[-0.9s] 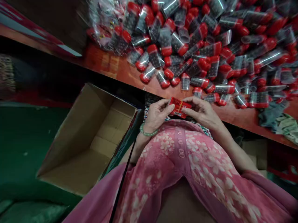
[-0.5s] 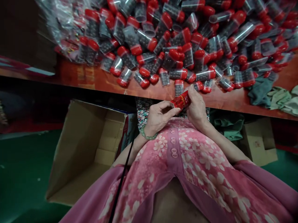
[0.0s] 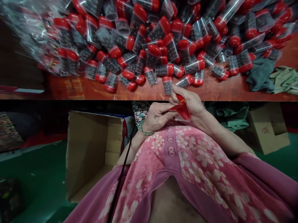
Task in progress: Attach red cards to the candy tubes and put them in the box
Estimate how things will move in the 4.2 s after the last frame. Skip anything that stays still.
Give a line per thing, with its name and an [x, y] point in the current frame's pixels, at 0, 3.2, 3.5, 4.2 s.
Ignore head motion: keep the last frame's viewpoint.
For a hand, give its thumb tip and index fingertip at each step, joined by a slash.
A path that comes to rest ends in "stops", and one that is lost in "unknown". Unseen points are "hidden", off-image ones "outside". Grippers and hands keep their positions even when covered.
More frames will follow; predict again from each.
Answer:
stack of red printed labels: [182, 108] hidden [229, 84] [218, 94]
gray-blue cloth: [261, 75] [261, 75] [261, 75] [244, 70]
right hand: [171, 78]/[180, 101] [174, 67]/[208, 3] [281, 47]/outside [251, 65]/[245, 76]

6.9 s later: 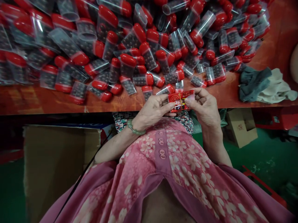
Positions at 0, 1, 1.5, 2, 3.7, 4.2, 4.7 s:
stack of red printed labels: [181, 102] [145, 108] [135, 114] [132, 116] hidden [125, 106] [125, 104]
left hand: [186, 103]/[182, 102] [142, 115]/[142, 109] [133, 116]/[134, 110] [133, 115]/[128, 115] unknown
right hand: [184, 100]/[187, 93] [144, 113]/[154, 106] [133, 117]/[142, 109] [131, 116]/[140, 114] [295, 102]/[296, 104] unknown

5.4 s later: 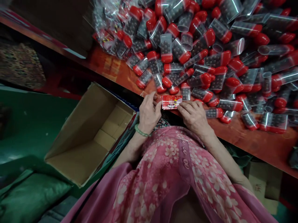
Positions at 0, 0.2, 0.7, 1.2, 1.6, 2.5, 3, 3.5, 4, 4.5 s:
red-capped candy tube: [199, 102] [199, 102] [199, 102] [199, 102] [197, 107] [194, 108] [211, 103] [196, 108] [192, 107] [193, 105]
left hand: [161, 101]/[157, 92] [159, 101]/[159, 92] [172, 112]/[176, 102] [175, 110]/[180, 102] [175, 108]/[179, 105] [178, 104]/[177, 105] [178, 104]/[174, 106] [186, 114]/[181, 113] [185, 116]/[184, 116] [188, 108]/[183, 120]
right hand: [181, 110]/[175, 107] [179, 112]/[175, 107] [181, 112]/[175, 107] [181, 111]/[174, 106] [198, 116]/[188, 107] [199, 110]/[193, 103] [204, 110]/[220, 92] [188, 117]/[198, 100] [185, 114]/[197, 97] [188, 111]/[197, 99]

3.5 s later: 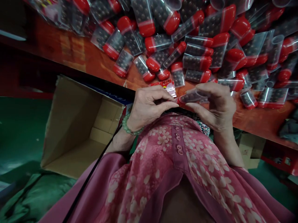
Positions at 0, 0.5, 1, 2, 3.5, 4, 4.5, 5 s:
red printed label sleeve: hidden [169, 108] [170, 111] [170, 120] [169, 114] [172, 118] [171, 117] [173, 115]
red-capped candy tube: [192, 97] [187, 95] [188, 92] [185, 103] [182, 104] [179, 111] [172, 116] [173, 115]
left hand: [181, 105]/[175, 103] [181, 107]/[179, 107] [183, 98]/[179, 111] [191, 111]/[183, 116] [179, 110]/[176, 116] [188, 113]/[179, 117] [183, 107]/[181, 112] [177, 94]/[184, 114]
right hand: [184, 107]/[195, 86] [181, 105]/[192, 82] [183, 101]/[193, 84] [185, 104]/[187, 94] [187, 102]/[191, 89] [182, 108]/[184, 105] [172, 118]/[174, 105] [180, 113]/[181, 104]

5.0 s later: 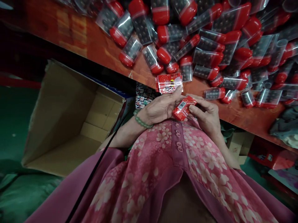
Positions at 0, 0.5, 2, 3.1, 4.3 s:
stack of red printed labels: [169, 83] [169, 83] [170, 83] [171, 78] [173, 77]
red printed label sleeve: [184, 108] [188, 106] hidden [112, 100] [112, 100]
red-capped candy tube: [184, 108] [188, 106] hidden [112, 100] [112, 100]
red-capped candy tube: [230, 97] [230, 97] [230, 97] [230, 97] [221, 92]
left hand: [191, 86]/[194, 107] [187, 115]/[193, 84] unknown
right hand: [188, 107]/[188, 98] [188, 110]/[193, 102] [173, 97]/[172, 90] [175, 91]/[170, 89] [219, 100]/[229, 90]

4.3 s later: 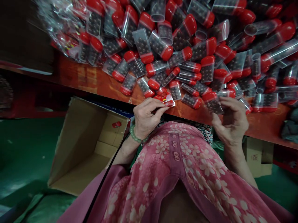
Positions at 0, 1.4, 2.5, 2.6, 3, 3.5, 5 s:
red-capped candy tube: [213, 103] [185, 116] [183, 118] [182, 115] [180, 114] [177, 109] [174, 102]
red printed label sleeve: hidden [165, 120] [168, 120] [167, 117] [160, 113] [157, 101] [172, 80]
left hand: [168, 106]/[167, 107] [173, 119]/[174, 117] [178, 118]/[179, 116] [176, 114]/[178, 113] [173, 119]/[169, 102] [164, 106]/[161, 93] [174, 91]/[180, 94]
right hand: [210, 113]/[215, 104] [190, 117]/[183, 113] [185, 116]/[182, 110] [185, 114]/[183, 106] [184, 112]/[184, 104] [179, 111]/[182, 104] [173, 106]/[174, 86]

